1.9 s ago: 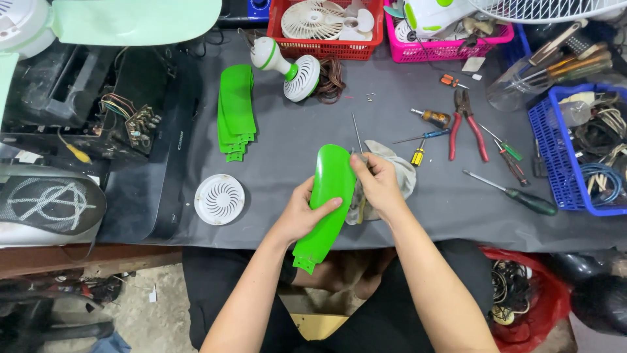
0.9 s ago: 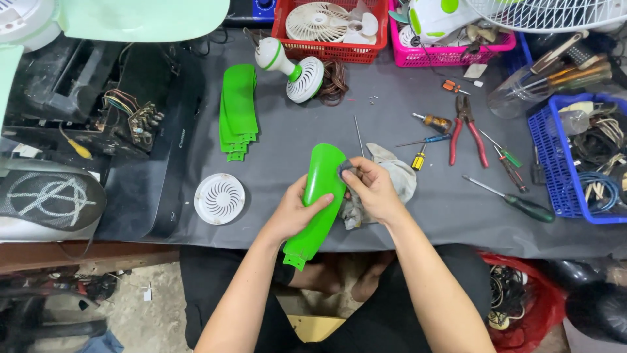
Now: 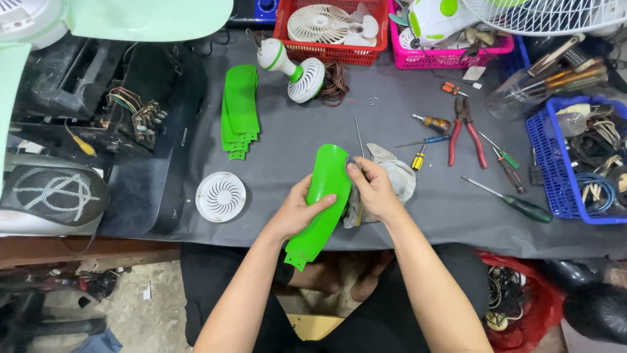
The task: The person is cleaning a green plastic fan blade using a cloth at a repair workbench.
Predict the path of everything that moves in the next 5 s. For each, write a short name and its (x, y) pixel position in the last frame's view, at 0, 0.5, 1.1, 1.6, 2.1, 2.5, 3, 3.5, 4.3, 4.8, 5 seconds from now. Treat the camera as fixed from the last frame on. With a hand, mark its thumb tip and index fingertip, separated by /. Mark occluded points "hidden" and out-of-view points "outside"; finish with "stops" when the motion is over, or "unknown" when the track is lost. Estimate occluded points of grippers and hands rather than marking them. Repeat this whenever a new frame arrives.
green plastic fan blade: (323, 203) (322, 202) (306, 194) (317, 197) (322, 204) (324, 208) (342, 194) (335, 172) (319, 161) (329, 162) (324, 170)
grey-white cleaning cloth: (386, 182) (387, 183) (375, 187) (379, 184) (384, 182) (386, 183) (379, 193) (371, 185) (377, 184) (377, 187) (383, 181)
left hand: (336, 198)/(335, 179) (334, 197)/(332, 178) (317, 182)/(314, 168) (329, 188)/(326, 172) (336, 201)/(334, 181) (338, 204)/(335, 186) (332, 219)/(334, 203) (318, 207)/(322, 194) (271, 178)/(306, 184) (268, 182)/(312, 196) (276, 188)/(315, 199)
right hand: (350, 165)/(345, 175) (345, 169)/(346, 174) (358, 162)/(352, 146) (352, 165)/(350, 152) (345, 169)/(342, 171) (344, 171)/(342, 175) (373, 152)/(367, 158) (388, 145)/(391, 129) (310, 215)/(301, 197) (299, 242)/(288, 210) (333, 188)/(322, 160)

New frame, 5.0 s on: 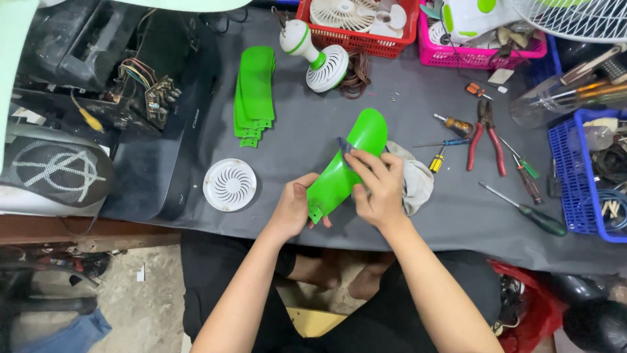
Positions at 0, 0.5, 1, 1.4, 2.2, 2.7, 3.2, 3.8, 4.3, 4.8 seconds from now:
green plastic fan blade: (346, 167) (355, 153) (358, 153) (355, 149) (370, 152) (371, 158) (334, 152) (345, 140) (321, 120) (333, 126)
grey-white cleaning cloth: (409, 183) (401, 185) (406, 187) (409, 189) (416, 187) (420, 189) (389, 187) (396, 185) (392, 181) (401, 184)
left hand: (296, 182)/(332, 196) (305, 170)/(326, 196) (325, 182)/(325, 188) (331, 192)/(329, 189) (337, 197)/(337, 196) (340, 201)/(341, 198) (324, 188)/(323, 175) (326, 183)/(334, 169) (316, 170)/(318, 155) (334, 176)/(336, 159)
right hand: (355, 187)/(345, 156) (322, 231)/(313, 195) (326, 228)/(320, 195) (330, 231)/(319, 188) (345, 220)/(338, 181) (356, 200)/(343, 171) (411, 157)/(409, 135) (357, 163)/(361, 159) (375, 154)/(370, 156) (342, 185)/(349, 169)

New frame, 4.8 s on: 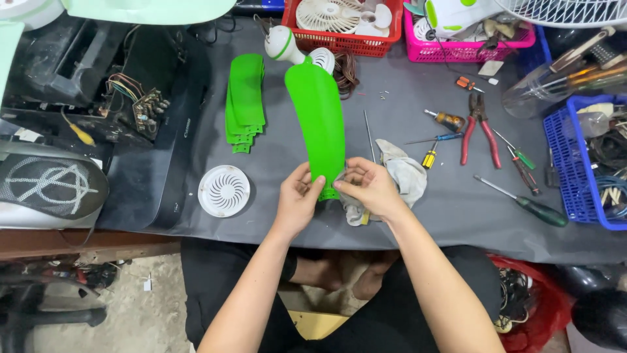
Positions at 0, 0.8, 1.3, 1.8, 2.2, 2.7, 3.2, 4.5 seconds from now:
green plastic fan blade: (320, 127) (328, 130) (269, 159) (264, 157) (250, 159) (302, 149) (316, 131) (336, 148)
grey-white cleaning cloth: (392, 181) (394, 181) (395, 180) (395, 180) (398, 180) (382, 191) (368, 189) (343, 178)
left hand: (324, 177)/(325, 160) (326, 176)/(326, 158) (319, 173)/(316, 152) (306, 153)/(309, 147) (291, 148)/(294, 142) (321, 172)/(329, 169) (361, 181)/(350, 153) (280, 159)/(332, 165)
right hand: (334, 186)/(340, 169) (334, 185)/(350, 141) (336, 181)/(335, 168) (324, 196)/(317, 194) (331, 192)/(323, 191) (397, 167)/(402, 157) (369, 165)/(369, 160) (318, 222)/(324, 197)

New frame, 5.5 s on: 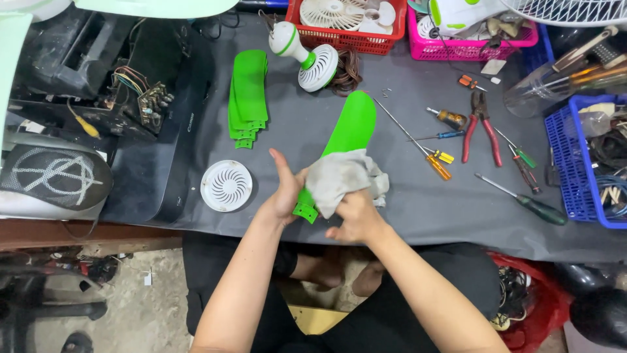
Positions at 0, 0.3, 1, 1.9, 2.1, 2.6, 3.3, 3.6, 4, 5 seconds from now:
green plastic fan blade: (343, 145) (336, 165) (331, 158) (329, 196) (334, 150) (336, 145) (332, 174) (328, 173) (328, 196) (342, 172)
grey-white cleaning cloth: (344, 178) (353, 167) (344, 176) (363, 148) (338, 168) (341, 170) (346, 162) (351, 166) (373, 148) (371, 187)
left hand: (270, 153)/(333, 164) (276, 168)/(341, 186) (285, 172)/(323, 196) (316, 190)/(342, 203) (305, 179)/(325, 177) (299, 180)/(336, 185) (295, 179)/(335, 182) (283, 168)/(336, 175) (273, 190)/(341, 209) (342, 194)/(348, 194)
right hand: (318, 238)/(320, 204) (331, 209)/(340, 197) (305, 241)/(319, 223) (337, 189)/(340, 169) (315, 219)/(325, 204) (310, 232)/(314, 201) (319, 218)/(328, 181) (319, 230)/(323, 196) (353, 180)/(356, 178) (363, 157)/(359, 151)

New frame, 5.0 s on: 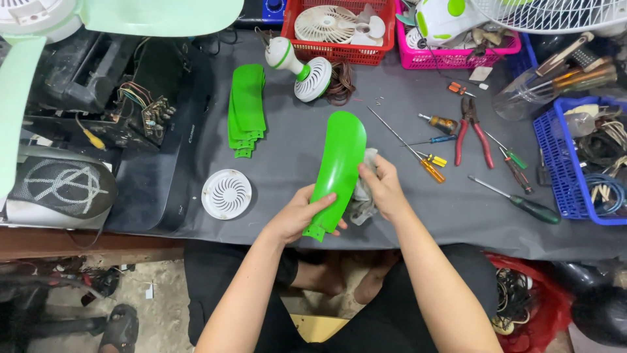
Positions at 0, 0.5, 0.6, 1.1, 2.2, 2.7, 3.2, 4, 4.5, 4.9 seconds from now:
green plastic fan blade: (337, 175) (356, 155) (342, 161) (337, 145) (322, 178) (324, 173) (322, 164) (344, 166) (339, 172) (347, 173)
grey-white cleaning cloth: (365, 188) (367, 190) (370, 180) (330, 172) (363, 154) (370, 166) (369, 171) (354, 185) (352, 186) (360, 178)
left hand: (337, 195)/(343, 195) (356, 195)/(342, 151) (343, 175)/(340, 149) (310, 148)/(332, 161) (310, 165)/(327, 185) (305, 164)/(325, 180) (302, 171)/(317, 159) (336, 181)/(337, 159) (340, 194)/(332, 164) (355, 198)/(327, 158)
right hand: (356, 160)/(352, 154) (361, 161)/(361, 165) (390, 148)/(380, 148) (317, 216)/(315, 191) (351, 173)/(347, 149) (393, 154)/(381, 152) (373, 162)/(377, 169) (342, 183)/(339, 184) (344, 182)/(347, 189) (348, 182)/(343, 177)

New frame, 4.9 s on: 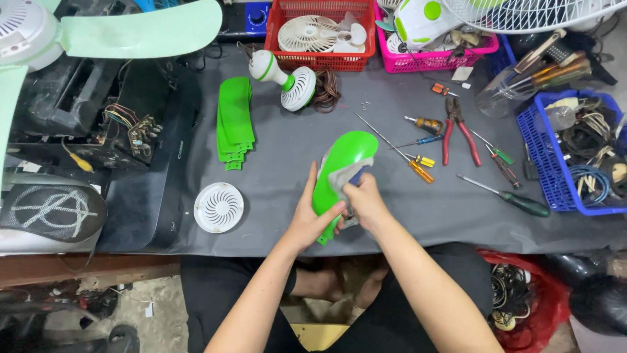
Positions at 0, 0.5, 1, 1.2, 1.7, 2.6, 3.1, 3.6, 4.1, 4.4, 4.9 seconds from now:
green plastic fan blade: (335, 180) (327, 195) (329, 188) (331, 189) (332, 188) (324, 181) (336, 191) (337, 190) (329, 167) (312, 164) (283, 162)
grey-white cleaning cloth: (349, 184) (348, 184) (344, 183) (345, 185) (344, 185) (344, 182) (364, 172) (375, 168) (337, 191) (360, 177) (335, 195)
left hand: (344, 205)/(315, 167) (334, 222)/(308, 181) (339, 210)/(313, 172) (343, 215)/(313, 174) (345, 216)/(313, 173) (329, 203)/(311, 170) (338, 213)/(323, 174) (336, 210)/(320, 174) (303, 182)/(309, 164) (293, 178)/(317, 172) (279, 173)/(312, 156)
right hand: (337, 189)/(331, 185) (335, 170)/(336, 173) (335, 181)/(335, 184) (336, 168)/(337, 167) (333, 171)/(335, 169) (335, 166)/(335, 175) (359, 153)/(355, 149) (380, 143)/(374, 140) (319, 200)/(322, 185) (369, 149)/(366, 145) (317, 195)/(315, 184)

